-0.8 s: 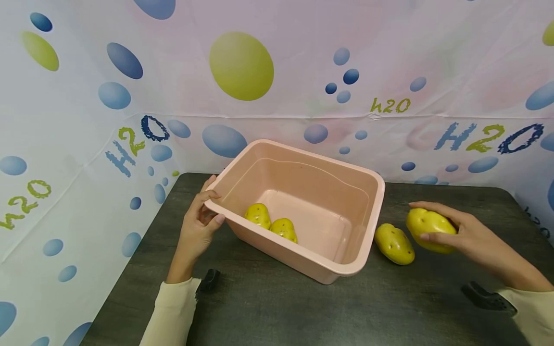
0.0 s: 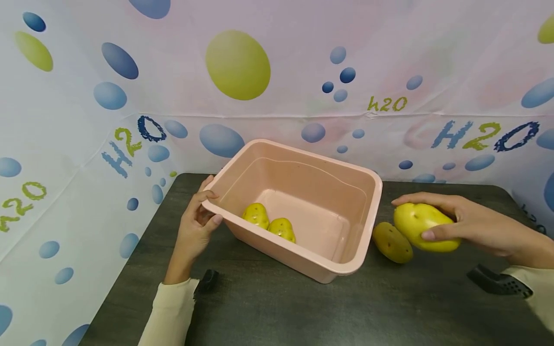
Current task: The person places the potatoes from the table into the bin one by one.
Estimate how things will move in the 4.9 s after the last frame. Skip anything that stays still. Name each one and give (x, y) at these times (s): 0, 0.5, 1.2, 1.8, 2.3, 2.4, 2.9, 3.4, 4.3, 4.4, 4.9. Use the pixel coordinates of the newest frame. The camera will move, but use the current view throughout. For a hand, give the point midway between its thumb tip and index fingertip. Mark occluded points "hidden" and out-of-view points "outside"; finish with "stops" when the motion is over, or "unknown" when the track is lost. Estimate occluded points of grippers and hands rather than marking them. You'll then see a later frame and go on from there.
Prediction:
yellow potato: (427, 228) (419, 219) (377, 192) (324, 176) (294, 172) (291, 174) (276, 180) (279, 183) (272, 197) stops
right hand: (408, 216) (403, 208) (358, 184) (306, 168) (278, 162) (275, 165) (261, 171) (268, 173) (268, 166) (270, 165) (300, 161)

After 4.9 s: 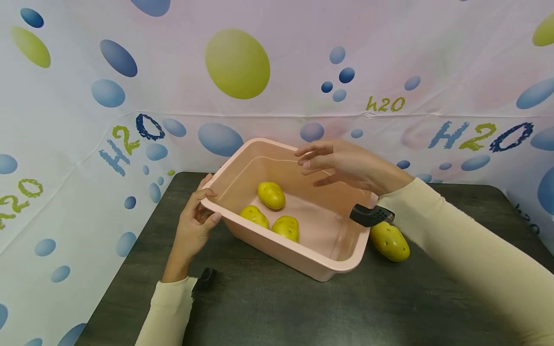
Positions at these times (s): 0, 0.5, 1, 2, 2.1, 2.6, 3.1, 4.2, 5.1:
right hand: (300, 161) (331, 169) (365, 179) (409, 197) (408, 200) (405, 211) (404, 217) (382, 228) (370, 236)

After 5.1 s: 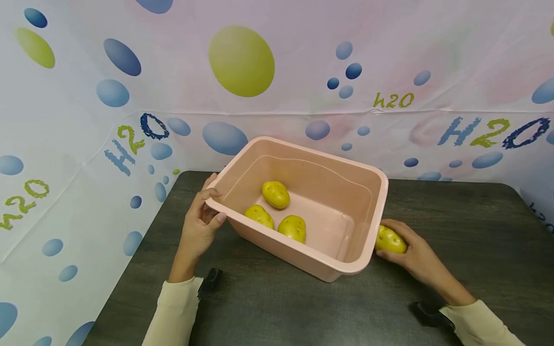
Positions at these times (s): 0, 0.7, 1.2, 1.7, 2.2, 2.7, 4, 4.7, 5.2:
yellow potato: (390, 241) (394, 242) (400, 245) (412, 244) (420, 240) (427, 232) (334, 178) (312, 174) (315, 181)
right hand: (377, 236) (381, 234) (387, 235) (397, 231) (403, 228) (410, 217) (314, 169) (290, 167) (296, 175)

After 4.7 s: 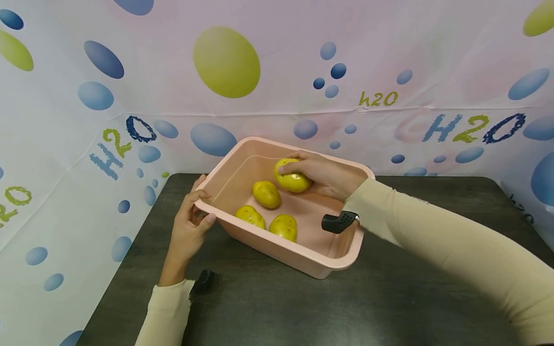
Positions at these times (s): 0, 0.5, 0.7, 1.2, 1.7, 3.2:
yellow potato: (293, 176) (298, 182) (300, 182) (310, 218) stops
right hand: (279, 167) (285, 175) (288, 175) (293, 174) (305, 166) (392, 200)

